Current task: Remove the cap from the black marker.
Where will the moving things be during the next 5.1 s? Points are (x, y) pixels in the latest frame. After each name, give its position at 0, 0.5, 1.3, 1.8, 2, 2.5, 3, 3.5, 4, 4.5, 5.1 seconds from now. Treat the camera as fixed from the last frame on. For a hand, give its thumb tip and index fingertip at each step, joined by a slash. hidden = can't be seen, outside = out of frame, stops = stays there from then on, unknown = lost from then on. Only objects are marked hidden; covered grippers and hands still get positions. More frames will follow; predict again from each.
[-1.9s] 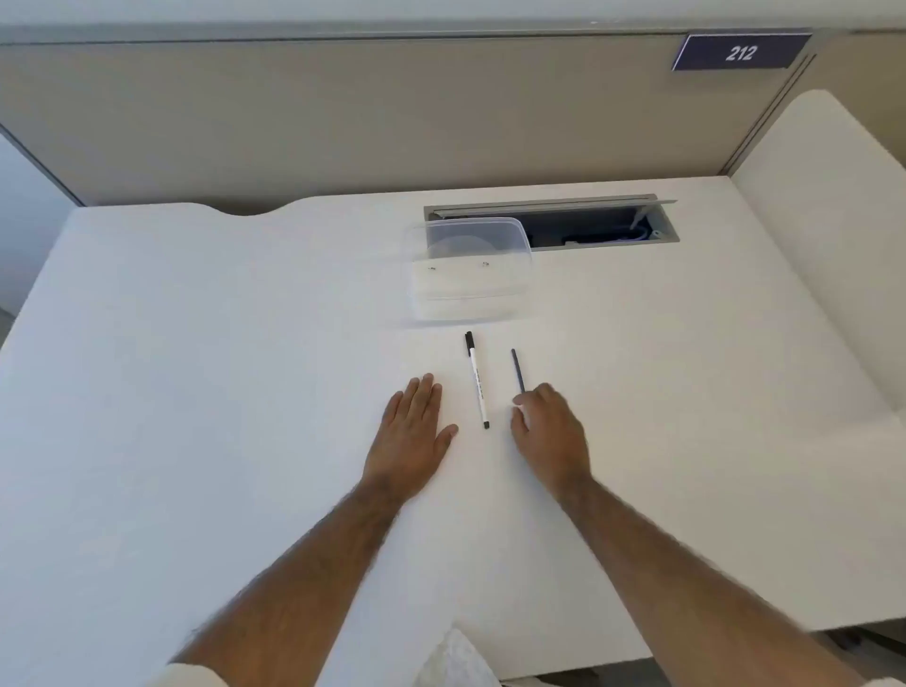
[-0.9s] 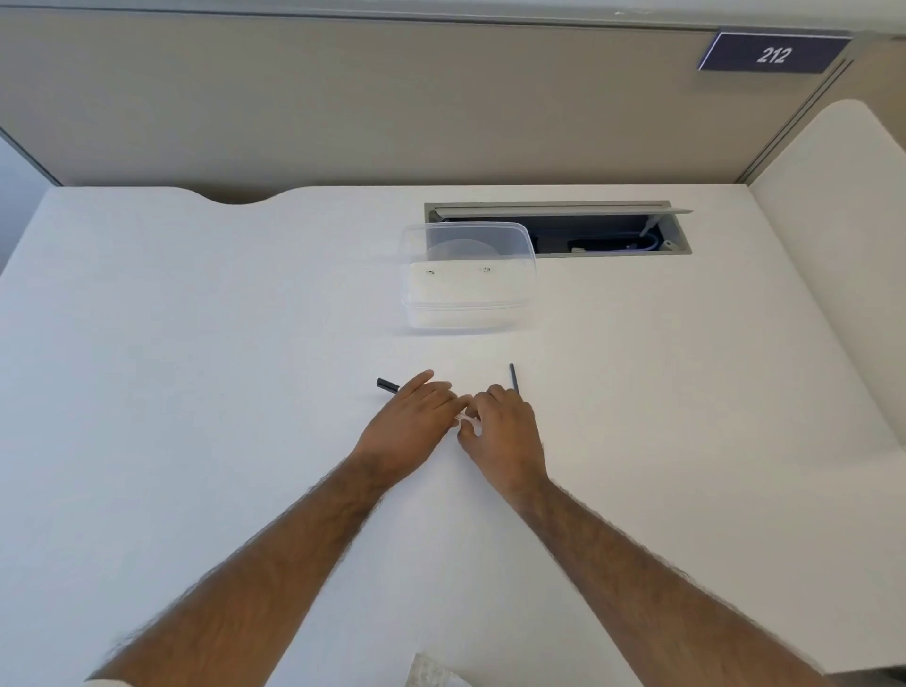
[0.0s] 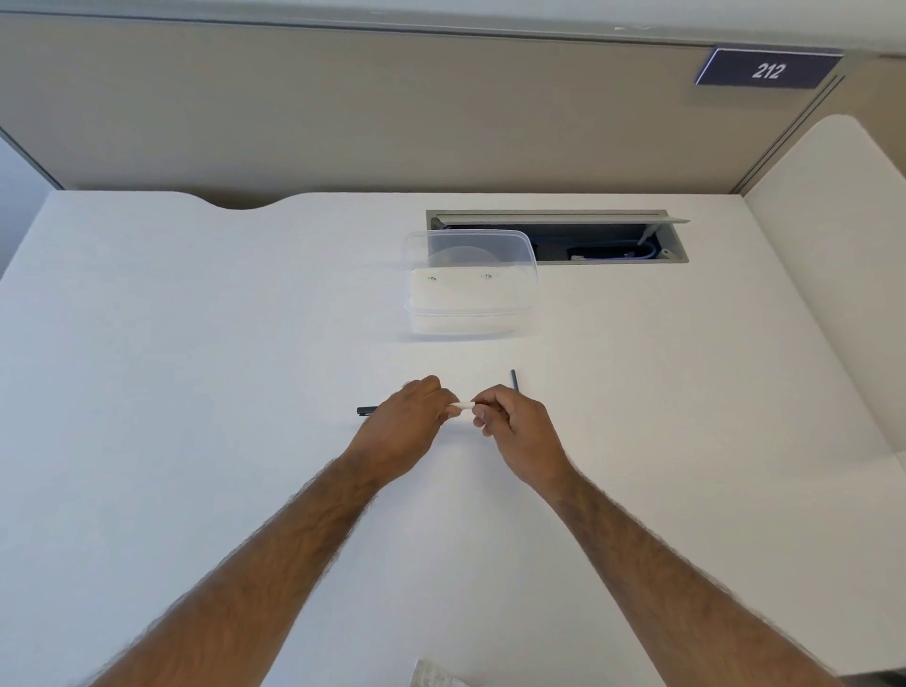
white marker with black cap: (420, 408) (423, 409) (420, 398) (420, 393) (428, 393) (423, 393) (421, 395) (424, 390) (420, 394) stops
left hand: (452, 405)/(457, 408) (446, 402)/(457, 414) (462, 394)/(459, 401) (463, 397)/(456, 398) (464, 389)/(465, 390) (469, 390)/(466, 394) (467, 393)/(457, 400) (470, 390)/(461, 394) (468, 393)/(456, 399) stops
right hand: (483, 408)/(476, 410) (491, 400)/(483, 410) (491, 400)/(484, 415) (488, 393)/(486, 418) (496, 389)/(495, 413) (492, 391)/(487, 409) (488, 392)/(489, 407) (489, 377)/(490, 409) (485, 391)/(492, 404) (489, 403)/(492, 399) (493, 393)/(481, 393)

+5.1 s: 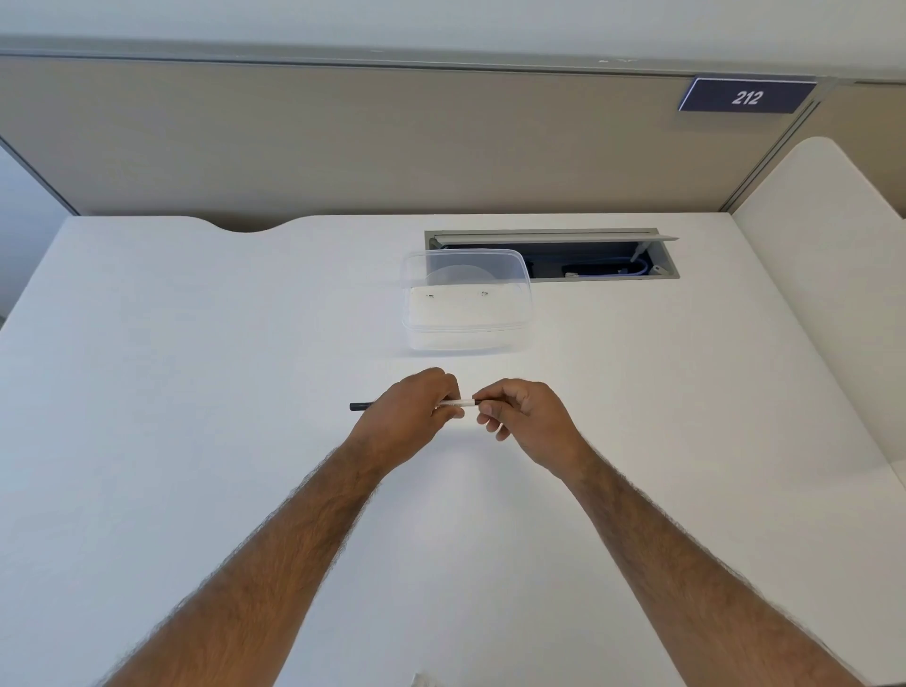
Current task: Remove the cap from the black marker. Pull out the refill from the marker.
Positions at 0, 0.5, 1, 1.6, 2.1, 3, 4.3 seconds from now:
white marker with black cap: (413, 405) (414, 408) (417, 418) (414, 414) (413, 416) (414, 417) (389, 383)
short black end plug: (478, 402) (490, 398) (497, 411) (492, 405) (493, 406) hidden (492, 405)
left hand: (458, 406)/(450, 411) (446, 400)/(449, 406) (445, 405)/(445, 407) (445, 401)/(446, 404) (443, 405)/(445, 406) (440, 405)/(444, 404) (394, 379)/(395, 379)
right hand: (488, 406)/(476, 406) (502, 400)/(494, 398) (506, 422)/(504, 425) (500, 403)/(501, 415) (501, 407)/(502, 415) (459, 412)/(453, 406) (431, 408)/(432, 409)

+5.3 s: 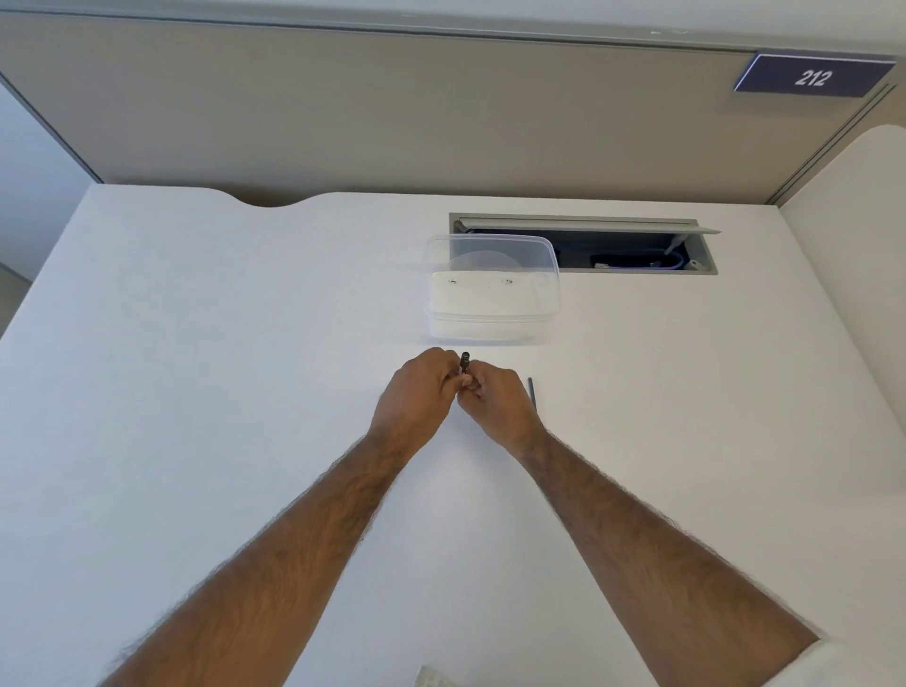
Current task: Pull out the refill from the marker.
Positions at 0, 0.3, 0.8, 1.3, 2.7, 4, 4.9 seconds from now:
white marker with black cap: (462, 377) (459, 380) (462, 382) (460, 378) (459, 381) (462, 372) (448, 363)
left hand: (458, 375)/(455, 386) (461, 383)/(451, 393) (458, 387)/(459, 387) (464, 385)/(461, 381) (460, 384)/(459, 384) (463, 378)/(459, 383) (451, 362)/(445, 365)

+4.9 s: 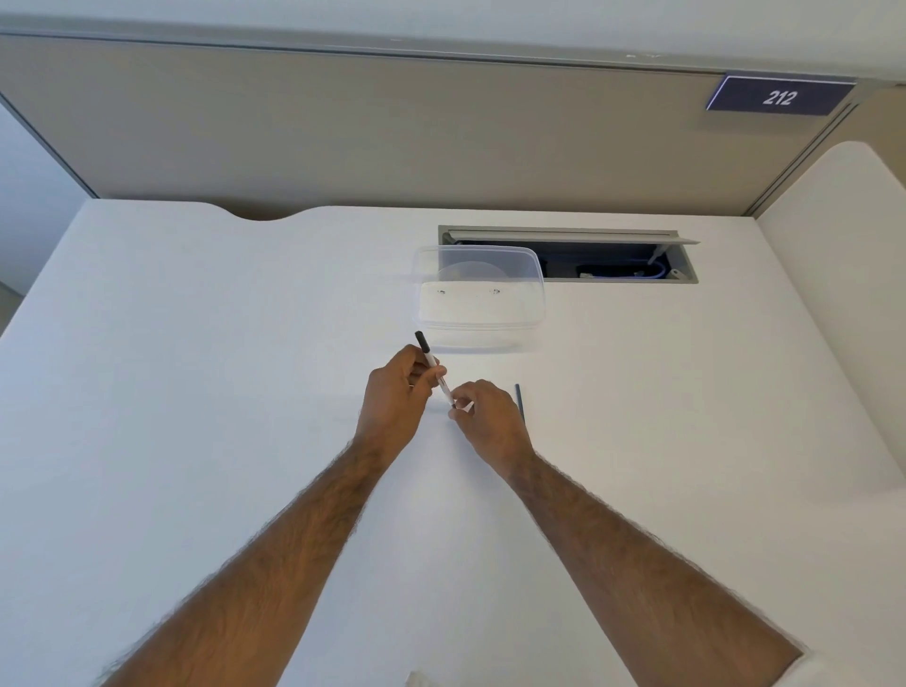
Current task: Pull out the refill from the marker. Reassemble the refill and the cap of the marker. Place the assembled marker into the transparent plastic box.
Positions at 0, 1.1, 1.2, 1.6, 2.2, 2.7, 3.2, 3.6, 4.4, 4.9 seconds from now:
white marker with black cap: (436, 370) (406, 366) (411, 375) (415, 391) (422, 407) (435, 413) (435, 414) (443, 416) (454, 413) (454, 413)
thin dark blue refill: hidden (472, 403) (473, 402) (472, 403) (468, 395) (468, 395) (468, 395) (468, 397) (463, 393) (473, 279)
left hand: (439, 368)/(433, 371) (405, 361)/(405, 368) (408, 368)/(407, 374) (412, 381)/(411, 389) (426, 406)/(421, 415) (425, 411)/(431, 414) (423, 416)/(426, 419) (440, 405)/(427, 412) (409, 393)/(384, 357) (410, 395)/(387, 358)
right hand: (455, 409)/(453, 403) (481, 411)/(480, 412) (482, 409)/(480, 410) (484, 411)/(481, 411) (430, 414)/(435, 426) (441, 419)/(440, 430) (445, 419)/(441, 426) (476, 407)/(474, 411) (479, 406)/(473, 410) (489, 278)/(491, 283)

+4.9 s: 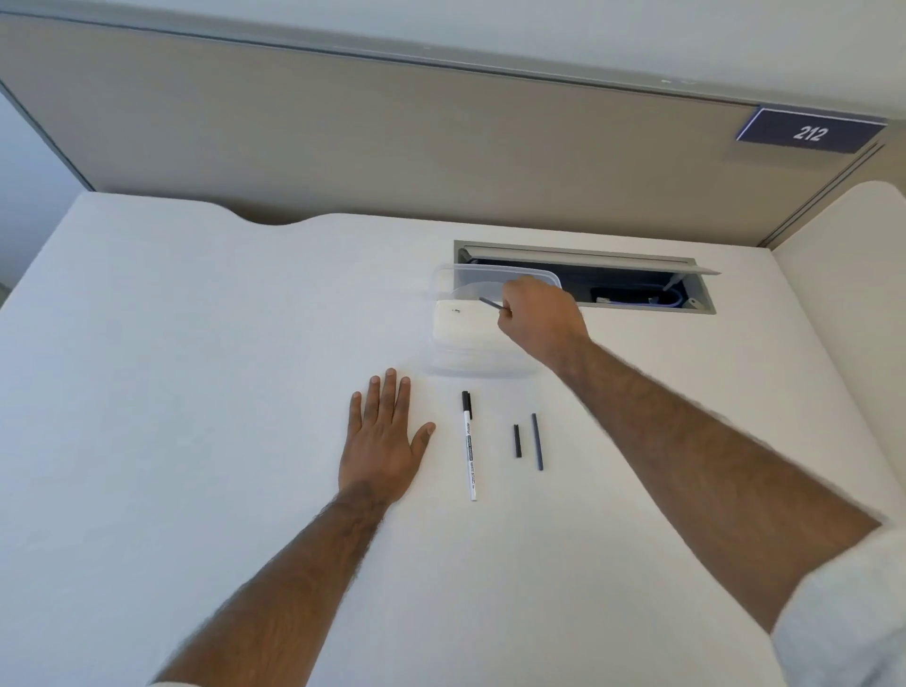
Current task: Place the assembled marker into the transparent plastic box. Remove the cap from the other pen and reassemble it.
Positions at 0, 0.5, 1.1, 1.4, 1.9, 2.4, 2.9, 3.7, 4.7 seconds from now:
white marker with black cap: (470, 445) (470, 445) (470, 445) (470, 445) (472, 442) (460, 444) (451, 451) (458, 460) (464, 454)
thin dark blue refill: (538, 442) (538, 442) (538, 442) (538, 442) (538, 442) (538, 442) (538, 438) (539, 433) (548, 409)
thin dark blue refill: (497, 305) (483, 317) (489, 326) stops
left hand: (423, 422)/(399, 381) (423, 422)/(399, 380) (423, 424)/(399, 382) (424, 446)/(402, 404) (439, 460)/(448, 436) (447, 452)/(463, 435) (450, 450)/(457, 447) (458, 460)/(463, 454) (462, 456)/(466, 453)
right hand: (514, 305)/(514, 309) (503, 307)/(499, 313) (500, 415)/(500, 421) (466, 452)/(482, 458) (475, 451)/(481, 452) (472, 456)/(475, 451) (547, 418)/(546, 428) (559, 450)/(553, 444) (543, 415)/(543, 421)

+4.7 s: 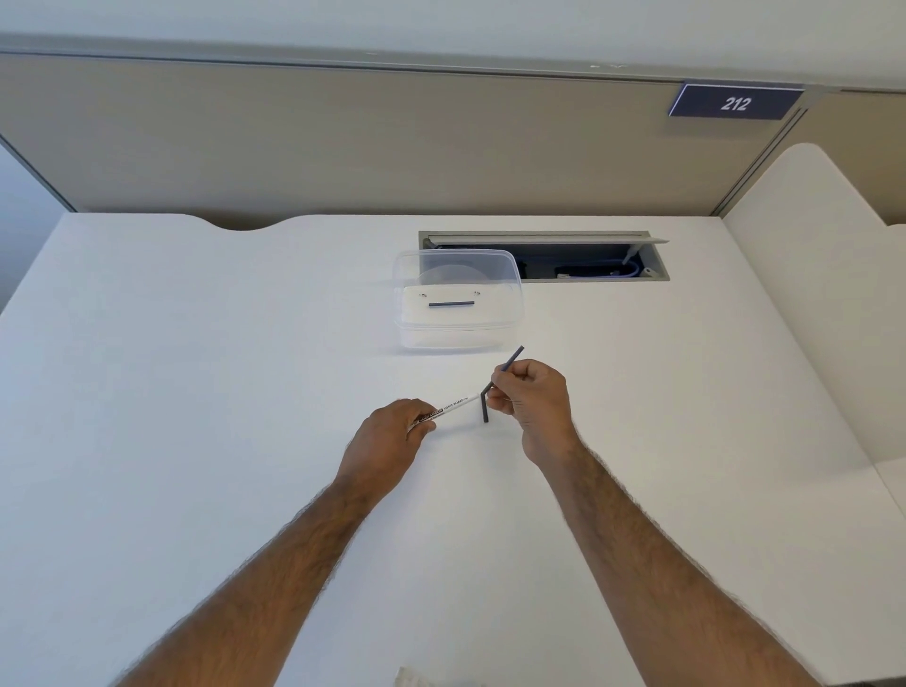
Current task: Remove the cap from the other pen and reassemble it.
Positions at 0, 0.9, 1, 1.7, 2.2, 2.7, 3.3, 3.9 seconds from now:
white marker with black cap: (429, 418) (426, 407) (426, 405) (418, 399) stops
short black end plug: (484, 408) (484, 408) (484, 408) (483, 406) (487, 393) (480, 372) stops
thin dark blue refill: (503, 370) (489, 363) (484, 361) hidden hidden hidden hidden hidden
left hand: (427, 419)/(432, 417) (431, 409)/(431, 410) (431, 408)/(430, 408) (425, 402)/(419, 406) (416, 407)/(415, 409) stops
right hand: (497, 375)/(498, 380) (473, 378)/(473, 374) (468, 378)/(468, 372) (489, 418)/(495, 419) (498, 409)/(495, 410) (494, 380)/(490, 377) stops

